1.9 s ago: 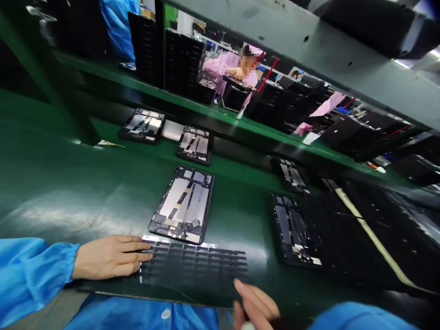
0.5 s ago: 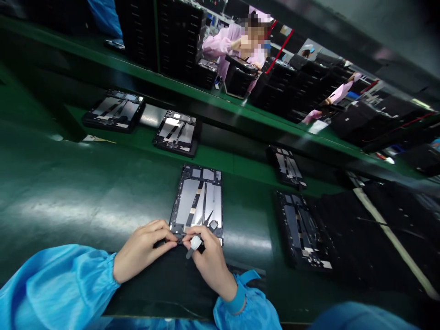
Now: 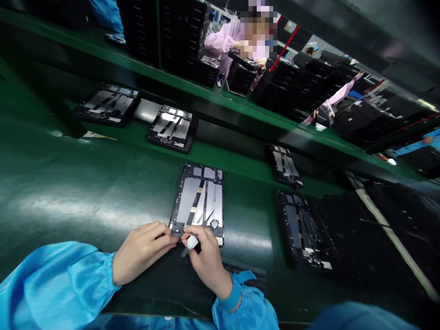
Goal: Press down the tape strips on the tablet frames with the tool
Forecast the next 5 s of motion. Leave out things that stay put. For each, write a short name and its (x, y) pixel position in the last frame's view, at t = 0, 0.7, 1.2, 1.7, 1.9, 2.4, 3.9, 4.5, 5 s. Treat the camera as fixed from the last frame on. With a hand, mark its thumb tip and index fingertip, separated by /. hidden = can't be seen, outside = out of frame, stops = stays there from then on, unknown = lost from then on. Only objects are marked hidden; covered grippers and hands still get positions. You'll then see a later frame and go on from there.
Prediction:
black tweezers tool: (198, 234) (202, 238) (205, 252) (207, 253) (204, 255) (212, 255) (207, 236) (201, 206) (200, 207)
clear sheet of black tape strips: (210, 279) (210, 279) (210, 279) (210, 279) (210, 279) (210, 279) (208, 282) (194, 278) (194, 278)
left hand: (170, 241)/(176, 241) (158, 245)/(178, 239) (160, 243)/(178, 237) (158, 244)/(175, 240) (160, 245)/(176, 240) (157, 296)/(169, 284) (163, 274)/(176, 268) (167, 233)/(175, 230) (166, 233)/(175, 230)
right hand: (190, 240)/(182, 233) (192, 239)/(186, 237) (194, 246)/(188, 243) (196, 247)/(189, 245) (191, 250)/(184, 248) (200, 254)/(197, 260) (193, 231)/(198, 237) (185, 209)/(194, 210) (186, 209)/(193, 211)

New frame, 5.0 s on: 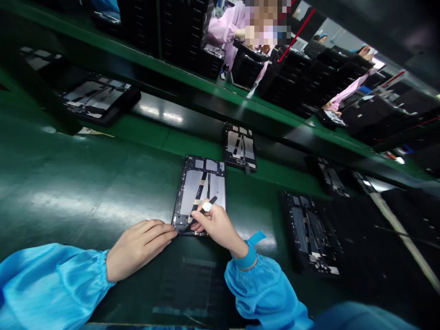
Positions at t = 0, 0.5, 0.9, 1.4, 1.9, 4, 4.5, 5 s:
open tablet frame: (201, 194) (201, 194) (201, 194) (201, 194) (196, 204) (80, 87) stops
open tablet frame: (240, 148) (240, 148) (240, 148) (240, 148) (240, 148) (240, 148) (240, 148) (182, 135)
black tweezers tool: (203, 211) (216, 218) (215, 219) (214, 219) (220, 211) (199, 209) (211, 175) (208, 155)
left hand: (167, 238)/(177, 235) (163, 236)/(181, 233) (166, 235)/(182, 232) (173, 235)/(186, 231) (174, 243)/(179, 234) unknown
right hand: (188, 213)/(195, 215) (206, 216)/(208, 220) (205, 217)/(207, 221) (204, 217)/(206, 223) (218, 206)/(217, 213) (194, 199)/(189, 195) (204, 170)/(206, 163) (197, 155)/(204, 148)

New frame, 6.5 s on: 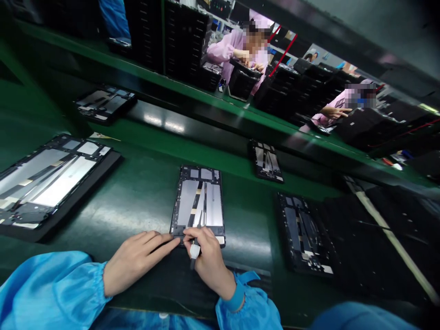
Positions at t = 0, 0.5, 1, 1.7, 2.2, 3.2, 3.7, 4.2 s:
black tweezers tool: (195, 246) (211, 250) (209, 254) (205, 257) (206, 247) (205, 221) (198, 215) (199, 215)
left hand: (160, 248)/(180, 243) (159, 247)/(181, 240) (161, 247)/(181, 241) (160, 248)/(177, 243) (156, 272)/(172, 271) (161, 255)/(175, 254) (165, 247)/(176, 242) (162, 246)/(178, 241)
right hand: (190, 241)/(181, 234) (196, 241)/(190, 229) (195, 247)/(194, 248) (192, 252)/(187, 252) (191, 246)/(191, 248) (191, 222)/(199, 225) (183, 218)/(192, 219) (182, 218)/(191, 219)

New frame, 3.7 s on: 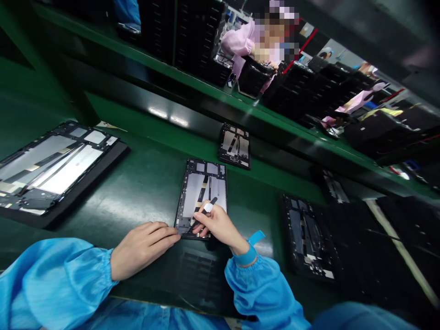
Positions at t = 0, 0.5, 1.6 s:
black tweezers tool: (204, 212) (204, 211) (216, 221)
right hand: (189, 214)/(197, 215) (188, 213)/(196, 215) (206, 219)/(209, 223)

